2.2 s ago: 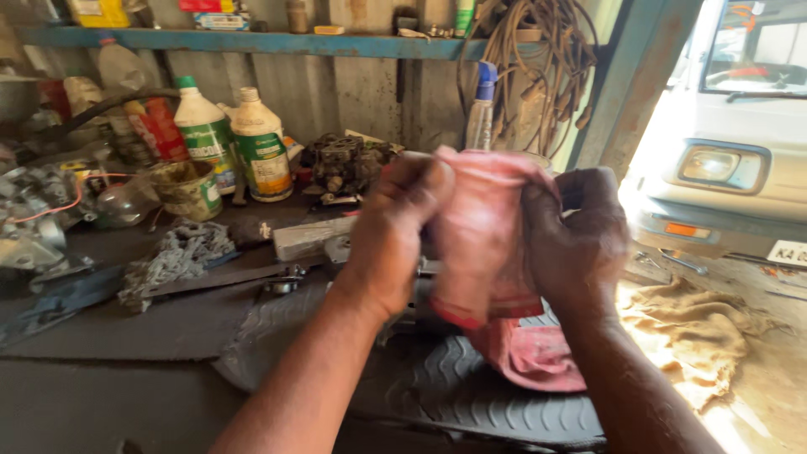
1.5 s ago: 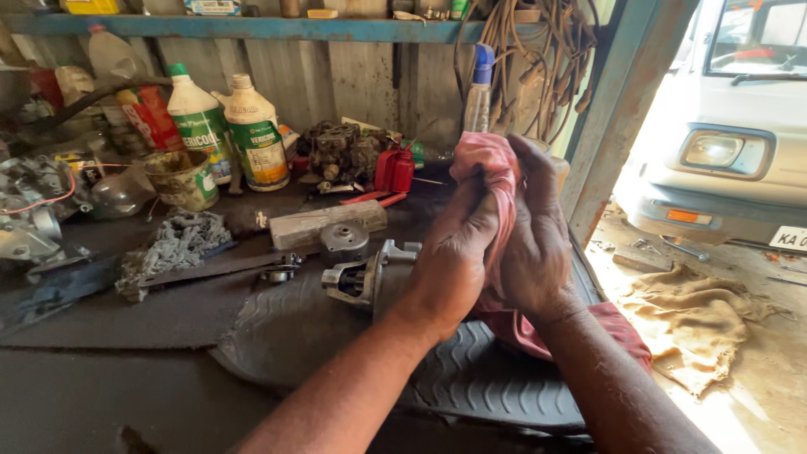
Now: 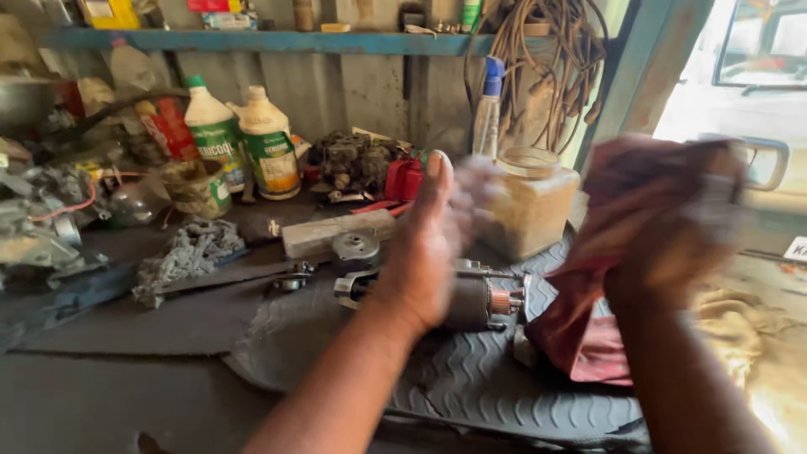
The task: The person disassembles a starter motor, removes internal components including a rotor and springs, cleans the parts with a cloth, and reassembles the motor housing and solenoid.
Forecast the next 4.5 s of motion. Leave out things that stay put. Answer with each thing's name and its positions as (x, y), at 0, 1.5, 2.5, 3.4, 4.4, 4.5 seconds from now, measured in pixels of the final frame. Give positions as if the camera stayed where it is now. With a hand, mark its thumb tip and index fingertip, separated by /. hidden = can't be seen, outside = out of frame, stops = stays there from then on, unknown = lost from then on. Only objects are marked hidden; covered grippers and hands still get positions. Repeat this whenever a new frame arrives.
pink-red cloth rag: (618, 240) (484, 279) (517, 282) (516, 247) stops
metal starter motor with solenoid: (448, 300) hidden (427, 294) (431, 293) (425, 299) (425, 298)
left hand: (434, 160)/(488, 164) (397, 226)/(409, 235) (399, 243)/(406, 238) (437, 272)/(437, 262) stops
right hand: (593, 179)/(564, 174) (395, 324)/(387, 263) (489, 243)/(496, 236) (495, 285)/(493, 267) (505, 265)/(493, 268) (502, 267)/(492, 274)

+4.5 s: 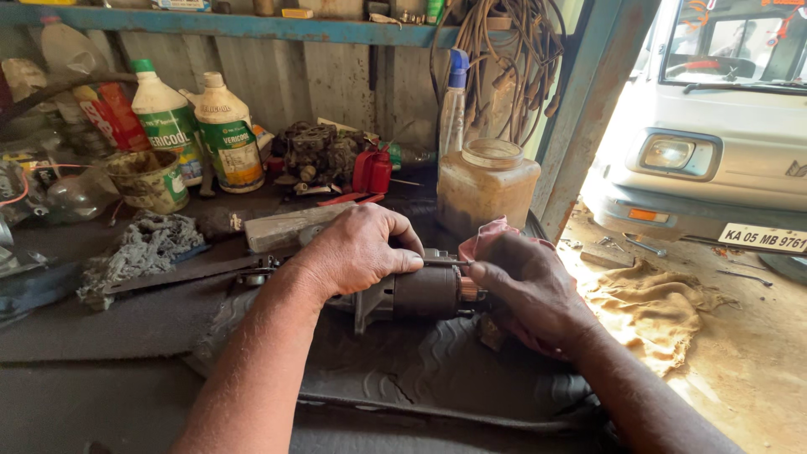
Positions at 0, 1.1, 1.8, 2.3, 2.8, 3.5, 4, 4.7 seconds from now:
right hand: (483, 260)/(472, 268) (478, 274)/(472, 254) (481, 278)/(478, 252) (477, 275)/(477, 252) (482, 269)/(477, 266) (476, 276)/(473, 255) (479, 279)/(483, 257) (486, 266)/(483, 267)

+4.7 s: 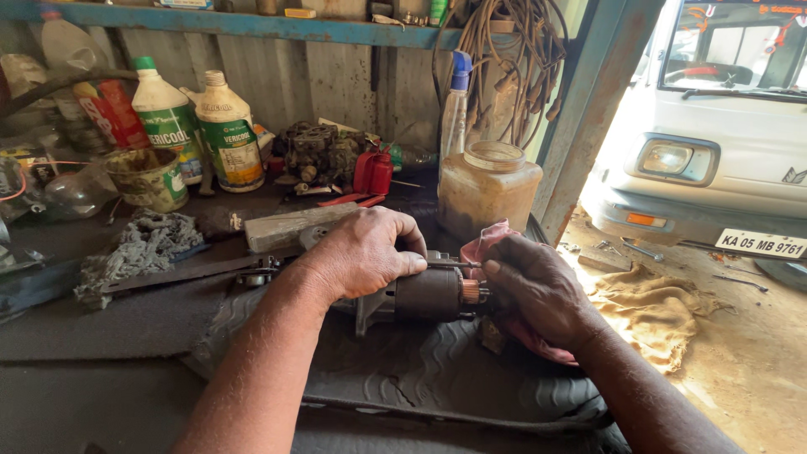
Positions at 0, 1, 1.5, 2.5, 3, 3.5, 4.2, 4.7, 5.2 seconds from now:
pink-red cloth rag: (489, 243) (508, 261) (511, 245) stops
metal starter motor with solenoid: (406, 294) (405, 293) (407, 295) (391, 286) (390, 286) (390, 286) (387, 284) (388, 285) (394, 284)
left hand: (420, 267)/(419, 258) (420, 269)/(418, 258) (430, 268)/(427, 259) (486, 279)/(477, 253) (486, 277)/(476, 259) (486, 277)/(479, 260) (487, 275)/(481, 257) (478, 272)/(473, 254) (475, 270)/(469, 257)
right hand: (488, 268)/(485, 269) (514, 246)/(492, 250) (495, 281)/(489, 280) (487, 280)/(487, 282) (485, 281)/(488, 283) (487, 280)/(488, 275) (484, 275)/(482, 282) (492, 274)/(491, 278) (492, 269)/(485, 261)

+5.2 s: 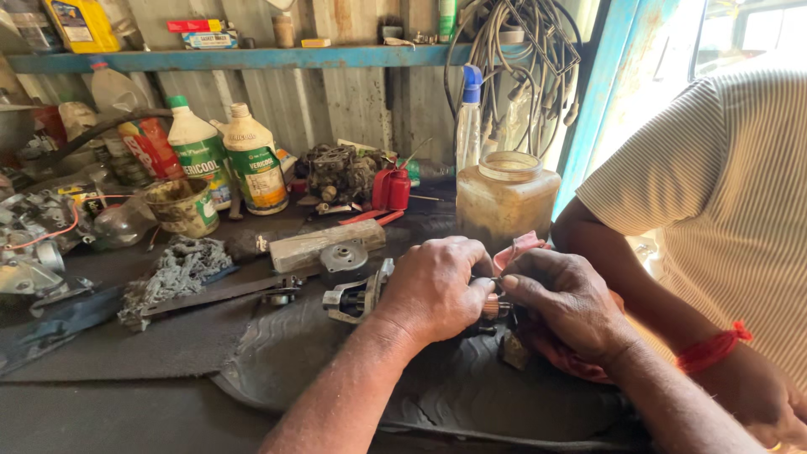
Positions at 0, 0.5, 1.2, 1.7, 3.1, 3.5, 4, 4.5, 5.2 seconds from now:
metal starter motor with solenoid: (410, 303) (410, 306) (435, 306) (431, 311) (429, 323) (430, 323) (428, 325) (411, 339) (402, 351)
left hand: (489, 284)/(483, 272) (494, 282)/(486, 274) (466, 356)/(459, 266) (468, 272)/(423, 246) (465, 313)/(421, 254) (464, 311)/(418, 267) (471, 268)/(417, 253) (443, 259)/(424, 267) (433, 267)/(411, 278)
right hand: (508, 282)/(502, 275) (508, 296)/(499, 286) (523, 284)/(519, 281) (511, 296)/(521, 298) (515, 306)/(511, 301) (490, 342)/(482, 245) (470, 374)/(470, 250) (465, 366)/(451, 279) (459, 356)/(443, 313)

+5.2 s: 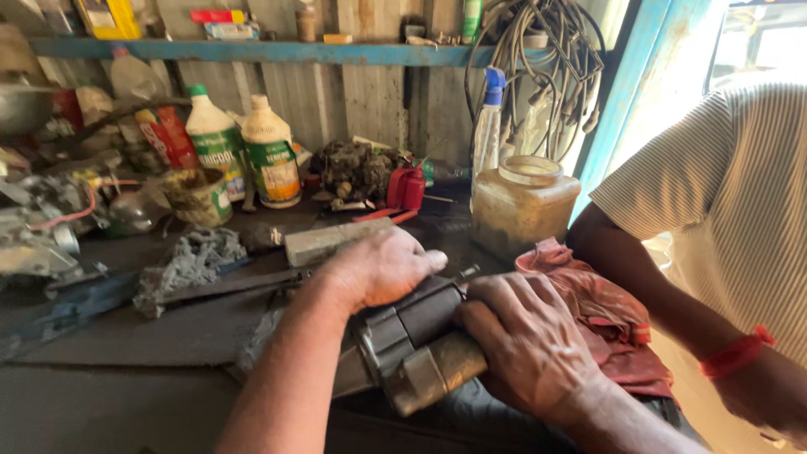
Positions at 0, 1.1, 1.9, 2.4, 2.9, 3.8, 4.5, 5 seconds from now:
metal starter motor with solenoid: (416, 347) (430, 366) (429, 369) (432, 358) (431, 362) (428, 365) (439, 359) (435, 368)
left hand: (449, 266)/(425, 276) (463, 341)/(449, 298) (468, 299)/(455, 294) (464, 286)/(457, 281) (416, 261)/(405, 259) (420, 296)/(395, 311) (478, 282)/(469, 270) (514, 325)/(500, 310)
right hand: (473, 354)/(460, 311) (507, 300)/(504, 317) (512, 302)/(499, 299) (512, 286)/(504, 298) (511, 288)/(497, 291) (468, 365)/(460, 304) (532, 272)/(518, 266) (513, 288)/(502, 290)

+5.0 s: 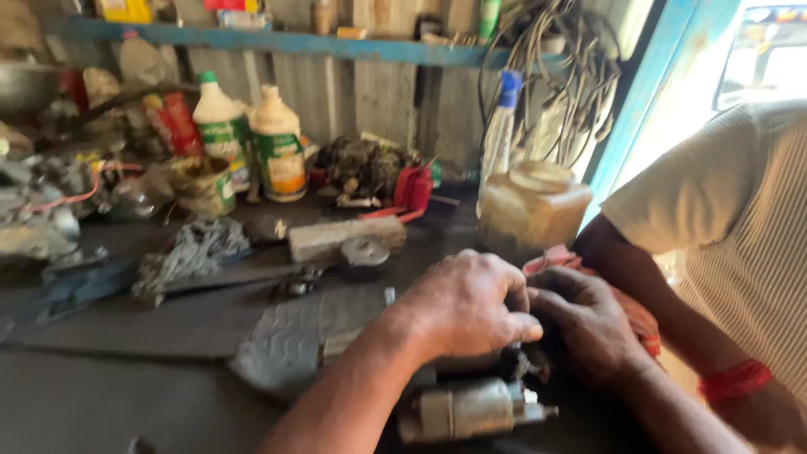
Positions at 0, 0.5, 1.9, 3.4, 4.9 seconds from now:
pink-red cloth rag: (624, 309) (624, 309) (624, 309) (624, 309) (562, 286)
left hand: (532, 338)/(516, 321) (522, 347)/(505, 326) (523, 340)/(515, 326) (525, 335)/(506, 323) (515, 287)/(505, 282)
right hand: (528, 298)/(515, 299) (534, 306)/(525, 303) (541, 312)/(541, 339) (535, 313)/(531, 341) (556, 286)/(567, 300)

